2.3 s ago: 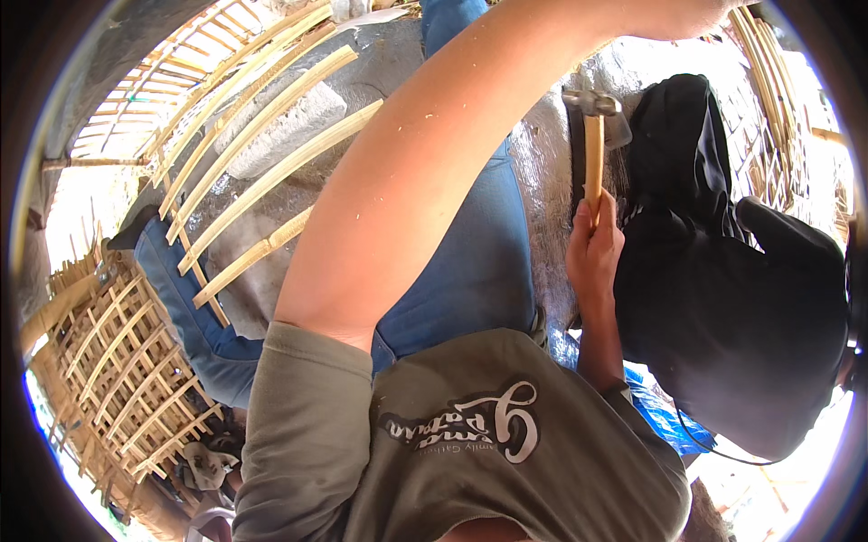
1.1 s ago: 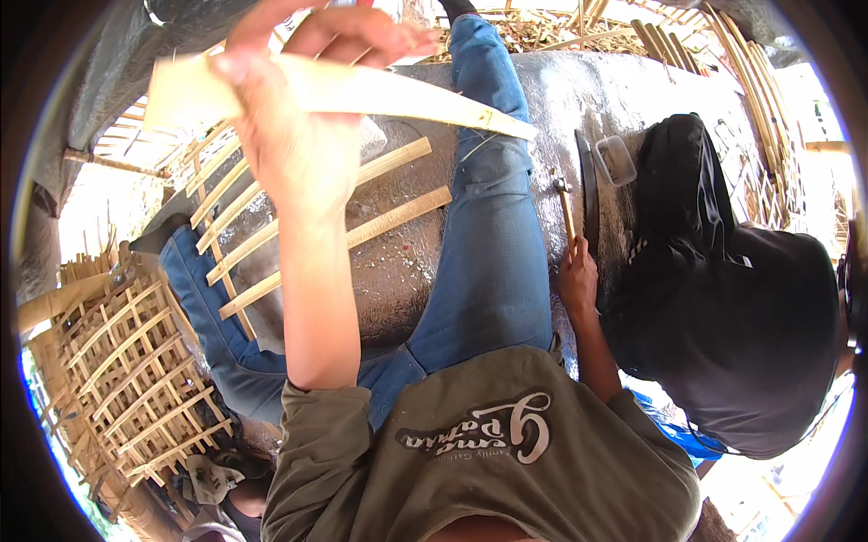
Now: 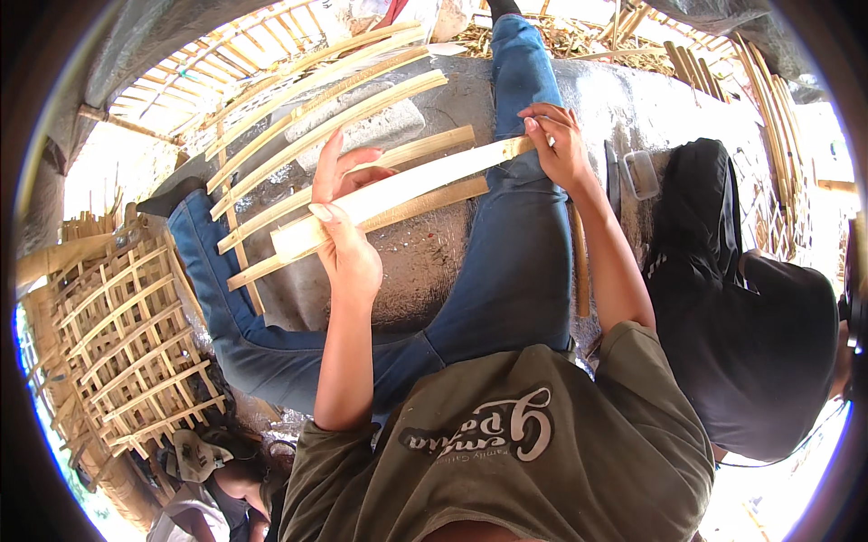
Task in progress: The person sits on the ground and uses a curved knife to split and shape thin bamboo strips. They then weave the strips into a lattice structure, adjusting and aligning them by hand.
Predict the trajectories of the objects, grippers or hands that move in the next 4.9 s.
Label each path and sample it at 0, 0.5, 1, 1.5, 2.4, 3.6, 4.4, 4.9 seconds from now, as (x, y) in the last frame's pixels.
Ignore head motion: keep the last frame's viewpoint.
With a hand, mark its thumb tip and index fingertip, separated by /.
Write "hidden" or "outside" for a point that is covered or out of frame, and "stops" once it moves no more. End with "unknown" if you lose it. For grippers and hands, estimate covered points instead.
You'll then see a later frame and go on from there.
flat bamboo strip: (420, 179) (439, 219) (463, 220) (456, 186) (443, 195) (351, 187) (352, 149) (396, 156)
left hand: (317, 209)/(334, 131) (285, 260)/(301, 228) (396, 329)/(414, 323) (415, 325)/(422, 318) (417, 313)/(419, 302) (353, 270)/(389, 263) (382, 294)/(370, 276) (399, 303)/(384, 282)
right hand: (527, 123)/(527, 125) (538, 117)/(539, 119) (498, 157)/(502, 142) (454, 229)/(440, 219) (460, 211)/(457, 207) (559, 35)/(573, 21) (371, 53)/(345, 44) (402, 74)/(391, 59)

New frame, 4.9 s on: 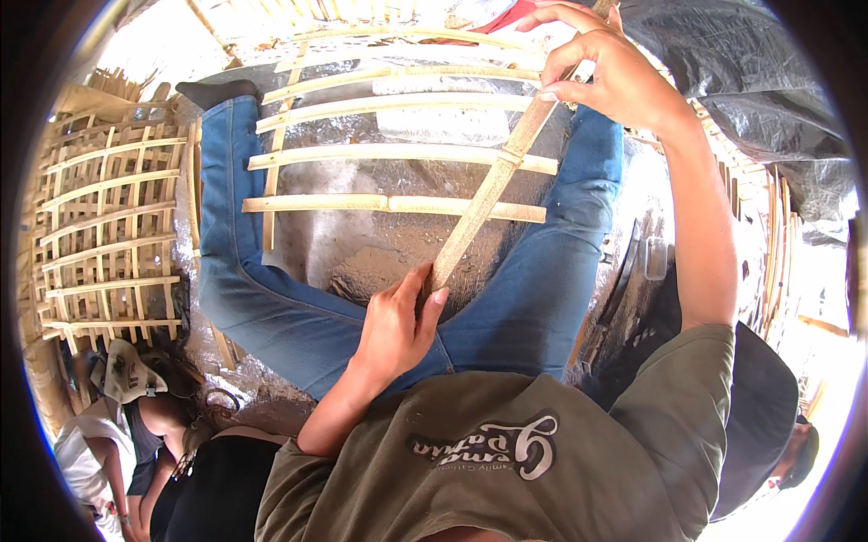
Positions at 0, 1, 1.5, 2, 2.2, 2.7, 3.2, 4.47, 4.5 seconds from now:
flat bamboo strip: (510, 157) (409, 155) (430, 154) (433, 161) (434, 167) (442, 170) (457, 175) (491, 202) (491, 203)
left hand: (441, 292)/(431, 266) (385, 293)/(396, 284) (394, 293)/(401, 275) (400, 297)/(411, 283) (398, 298)/(408, 284) (403, 301)/(409, 286) (407, 303)/(413, 288) (423, 313)/(408, 281) (423, 314)/(407, 282)
right hand: (549, 94)/(546, 77) outside (501, 23)/(481, 34) (548, 10)/(534, 10) outside (560, 8)/outside (556, 0)/(547, 1) (557, 106)/(561, 101) (556, 104)/(561, 101)

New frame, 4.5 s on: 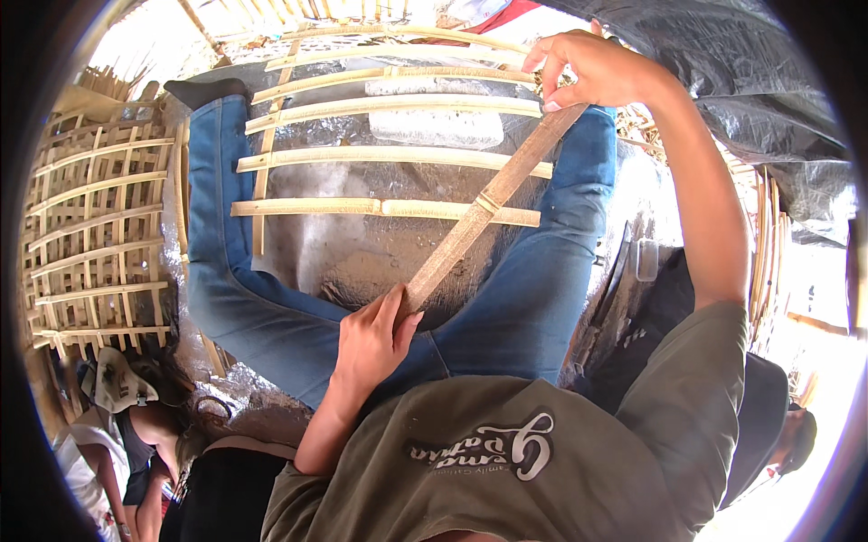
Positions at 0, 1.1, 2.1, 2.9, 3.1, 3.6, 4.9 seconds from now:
flat bamboo strip: (487, 203) (469, 196) (408, 149) (410, 149) (421, 151) (466, 145) (526, 165)
long curved knife: (614, 282) (614, 282) (614, 282) (614, 282) (614, 282) (614, 282) (666, 215)
left hand: (417, 315)/(401, 284) (406, 311)/(401, 287) (368, 285)/(397, 287) (370, 281)/(416, 285) (380, 276)/(419, 285) (419, 257)/(440, 265) (473, 272)/(482, 283)
right hand: (553, 105)/(558, 102) (635, 11)/(640, 25) outside (615, 113)/(624, 93) (612, 213)/(623, 200) (565, 294)/(582, 269) (616, 295)/(619, 302)

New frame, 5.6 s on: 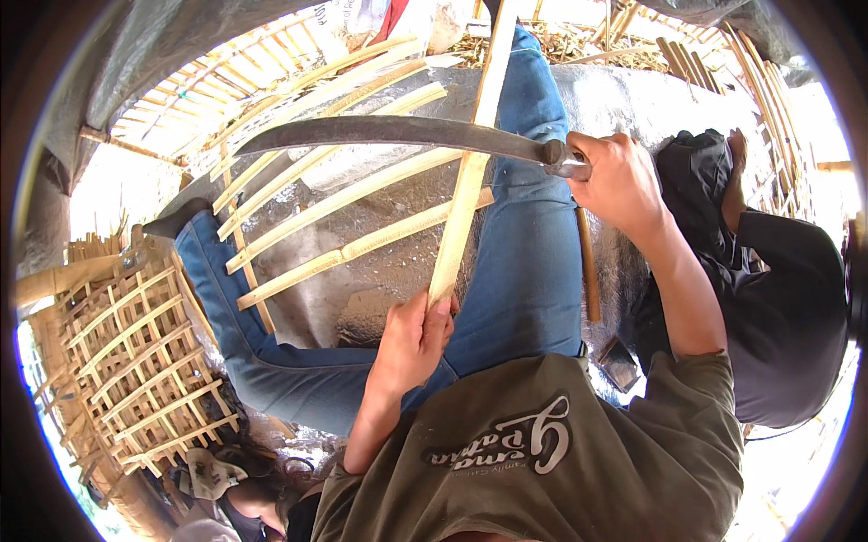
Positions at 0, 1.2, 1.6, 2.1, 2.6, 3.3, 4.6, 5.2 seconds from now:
flat bamboo strip: (475, 156) (502, 118) (528, 136) (543, 134) (538, 132) (551, 147) (545, 132) (558, 168)
long curved knife: (427, 131) outside outside (664, 15) (480, 98) (547, 29) (509, 71) (655, 67)
left hand: (444, 299)/(451, 313) (459, 284)/(467, 303) (477, 285)/(480, 305) (497, 262)/(502, 284) (497, 260)/(500, 283) (499, 285)/(498, 306) (503, 263)/(491, 274) (510, 281)/(497, 290)
right hand: (574, 170)/(571, 146) (630, 53)/(617, 26) (633, 55)/(629, 39) (675, 57)/(688, 57) (601, 153)/(601, 139) (646, 89)/(646, 81) (633, 121)/(628, 112) (675, 98)/(685, 93)

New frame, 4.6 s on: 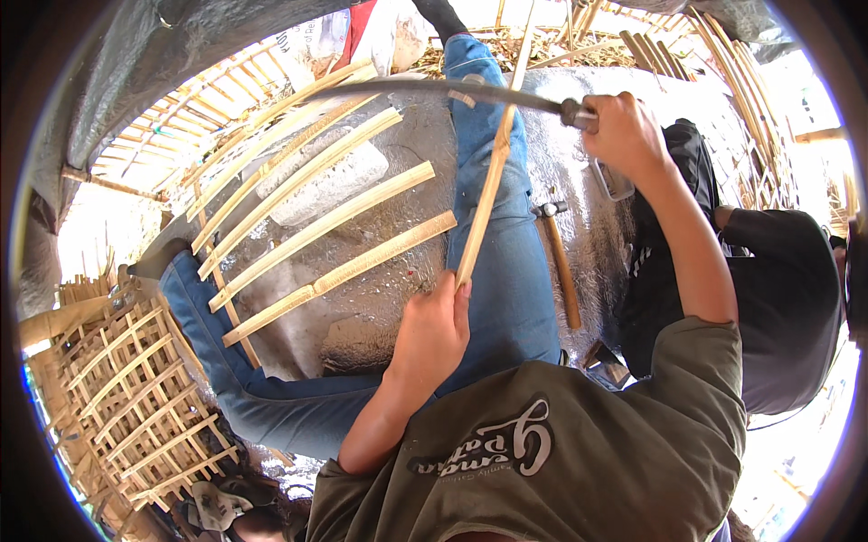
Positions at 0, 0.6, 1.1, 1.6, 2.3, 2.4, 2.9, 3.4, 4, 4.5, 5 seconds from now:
flat bamboo strip: (500, 149) (519, 183) (516, 157) (526, 162) (530, 168) (532, 173) (534, 180) (499, 171) (510, 167) (504, 166) (513, 151)
long curved knife: (461, 88) (618, 63) (457, 102) (454, 116) (482, 81) (493, 79) (532, 33) (630, 36) (482, 80) (496, 58) (464, 104)
left hand: (468, 287)/(458, 299) (479, 302)/(467, 312) (481, 277)/(478, 292) (482, 295)/(476, 306) (477, 323)/(469, 327) (480, 320)/(474, 331) (480, 318)/(475, 328) (468, 298)/(468, 310) (471, 291)/(475, 273) (465, 281)/(468, 273) (486, 267)/(471, 260)
right hand: (595, 123)/(590, 115) (642, 92)/(653, 86) (570, 154)/(574, 138) (593, 151)/(588, 143) (616, 120)/(612, 103) (624, 110)/(622, 96) (639, 81)/(637, 71) (656, 74)/(670, 71) (589, 136)/(598, 122) (575, 143)/(592, 141) (571, 170)/(579, 157)

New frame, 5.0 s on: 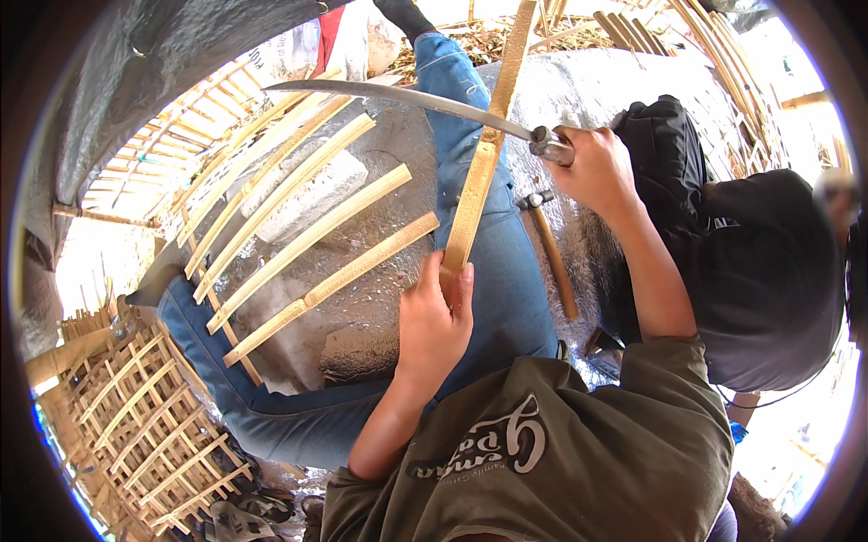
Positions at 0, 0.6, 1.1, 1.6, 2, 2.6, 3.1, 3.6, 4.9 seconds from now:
flat bamboo strip: (487, 146) (490, 144) (492, 169) (494, 156) (490, 170) (503, 169) (485, 165) (493, 161) (505, 179)
long curved knife: (434, 103) (420, 104) (523, 35) (580, 23) (522, 32) (585, 35) (549, 117) (434, 109) (491, 36)
left hand: (470, 266)/(455, 260) (467, 281)/(452, 269) (462, 306)/(447, 294) (469, 280)/(461, 275) (465, 301)/(453, 289) (470, 306)/(470, 297) (459, 275)/(464, 277) (470, 285)/(463, 283) (466, 314)/(441, 292)
right hand: (550, 158)/(557, 145) (565, 140)/(564, 129) (583, 91)/(587, 79) (584, 70)/(600, 77) (576, 91)/(585, 83) (601, 82)/(613, 83) (560, 154)/(572, 145) (560, 168)/(559, 152) (600, 110)/(602, 92)

